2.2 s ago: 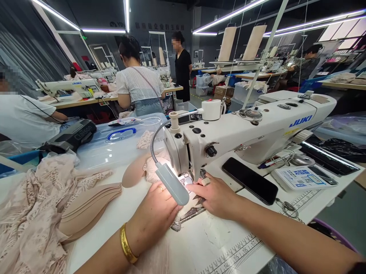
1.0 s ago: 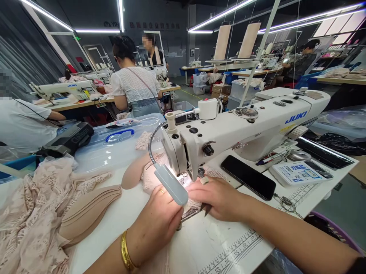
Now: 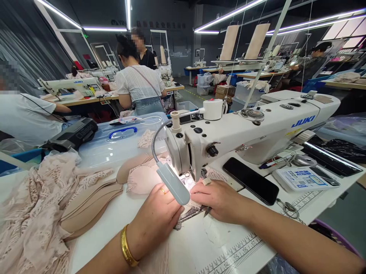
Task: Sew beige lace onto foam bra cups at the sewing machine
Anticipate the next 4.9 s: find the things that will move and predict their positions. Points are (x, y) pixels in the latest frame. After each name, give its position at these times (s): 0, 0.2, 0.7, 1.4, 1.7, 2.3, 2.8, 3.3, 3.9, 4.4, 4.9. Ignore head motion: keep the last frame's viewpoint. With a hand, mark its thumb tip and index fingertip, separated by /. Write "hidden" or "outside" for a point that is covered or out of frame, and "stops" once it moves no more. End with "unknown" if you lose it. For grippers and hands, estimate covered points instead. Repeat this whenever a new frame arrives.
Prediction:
beige lace-covered bra cup: (193, 198) (193, 198) (193, 199) (192, 200) (191, 200) (189, 202) (187, 203) (207, 233) (192, 233) stops
small dark thread snips: (206, 211) (206, 208) (206, 208) (204, 206) (203, 202) (201, 196) (200, 186) outside (206, 199) (207, 200) (197, 201)
left hand: (180, 204)/(184, 209) (180, 202)/(182, 210) (181, 203)/(187, 206) (180, 200)/(184, 204) (179, 197)/(186, 197) (176, 194)/(177, 201) (170, 210)/(174, 209) (198, 225)/(191, 213) (183, 207)/(178, 203) (188, 205)/(184, 199) (185, 202)/(177, 207)
right hand: (213, 202)/(195, 204) (210, 199)/(194, 202) (209, 198)/(192, 199) (209, 197)/(195, 200) (208, 195)/(192, 195) (204, 192)/(189, 187) (203, 184)/(198, 189) outside (194, 201)/(192, 196) (192, 198)/(195, 204) (197, 207)/(190, 194)

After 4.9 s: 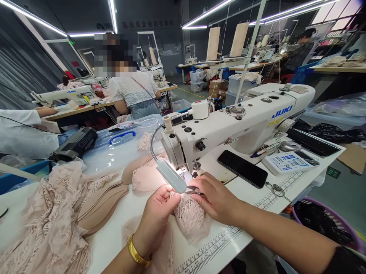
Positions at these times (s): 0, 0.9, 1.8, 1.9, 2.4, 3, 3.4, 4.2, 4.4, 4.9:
left hand: (184, 193)/(178, 198) (186, 195)/(184, 193) (185, 192)/(181, 198) (185, 193)/(181, 198) (185, 192)/(182, 197) (185, 194)/(178, 200) (186, 193)/(182, 197) (185, 193)/(185, 194) (185, 194)/(184, 195) (185, 193)/(178, 203)
right hand: (195, 196)/(188, 186) (193, 196)/(183, 194) (191, 195)/(187, 194) stops

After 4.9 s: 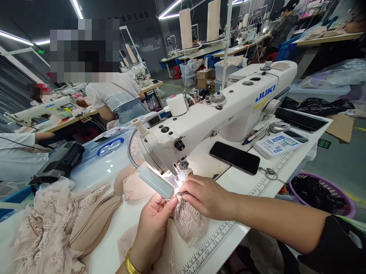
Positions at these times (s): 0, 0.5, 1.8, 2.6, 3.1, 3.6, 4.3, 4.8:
beige lace-covered bra cup: (189, 218) (189, 219) (188, 215) (189, 217) (187, 212) (187, 210) (186, 212) (189, 214)
small dark thread snips: (184, 193) (186, 193) (194, 182) (193, 188) (195, 181) stops
left hand: (177, 197)/(172, 207) (178, 195)/(179, 195) (175, 197)/(172, 184) (180, 197)/(173, 183) (165, 195)/(166, 200) (168, 197)/(165, 200) (171, 198)/(167, 198) (173, 197)/(172, 196)
right hand: (184, 196)/(181, 195) (185, 196)/(182, 195) (187, 189)/(187, 186) (187, 189)/(189, 192) (187, 184)/(186, 183) (189, 183)/(187, 184) (187, 186)/(185, 181) (185, 187)/(188, 184)

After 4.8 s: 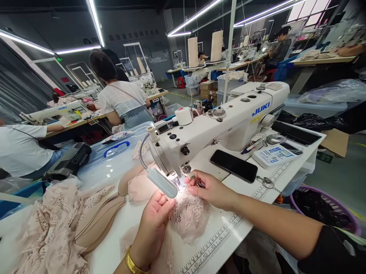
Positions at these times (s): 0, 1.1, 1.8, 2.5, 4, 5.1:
beige lace-covered bra cup: (190, 214) (190, 215) (191, 214) (187, 220) (191, 213) (178, 221)
small dark thread snips: (198, 182) (199, 181) (198, 183) (198, 205) (199, 181) (197, 184)
left hand: (176, 197)/(175, 197) (185, 199)/(180, 182) (186, 200)/(182, 187) (172, 209)/(178, 214) (173, 197)/(183, 197) (157, 212)/(164, 209)
right hand: (188, 189)/(190, 187) (186, 193)/(186, 183) (186, 194)/(186, 186) (186, 213)/(184, 208) (188, 184)/(193, 191) (186, 191)/(195, 192)

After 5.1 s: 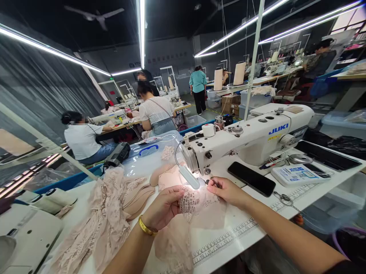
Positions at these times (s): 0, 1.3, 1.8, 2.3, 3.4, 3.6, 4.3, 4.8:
beige lace-covered bra cup: (199, 204) (147, 156) (154, 155) stops
beige lace-covered bra cup: (168, 153) (168, 153) (163, 156) (188, 218) (204, 203) stops
small dark thread snips: (215, 184) hidden (212, 196) (207, 204) (217, 185) stops
left hand: (187, 193)/(190, 193) (152, 144)/(150, 143) (158, 144)/(155, 150) (186, 191)/(186, 198) (193, 188)/(185, 201) (190, 184)/(184, 199) (192, 189)/(190, 199) (192, 189)/(190, 198)

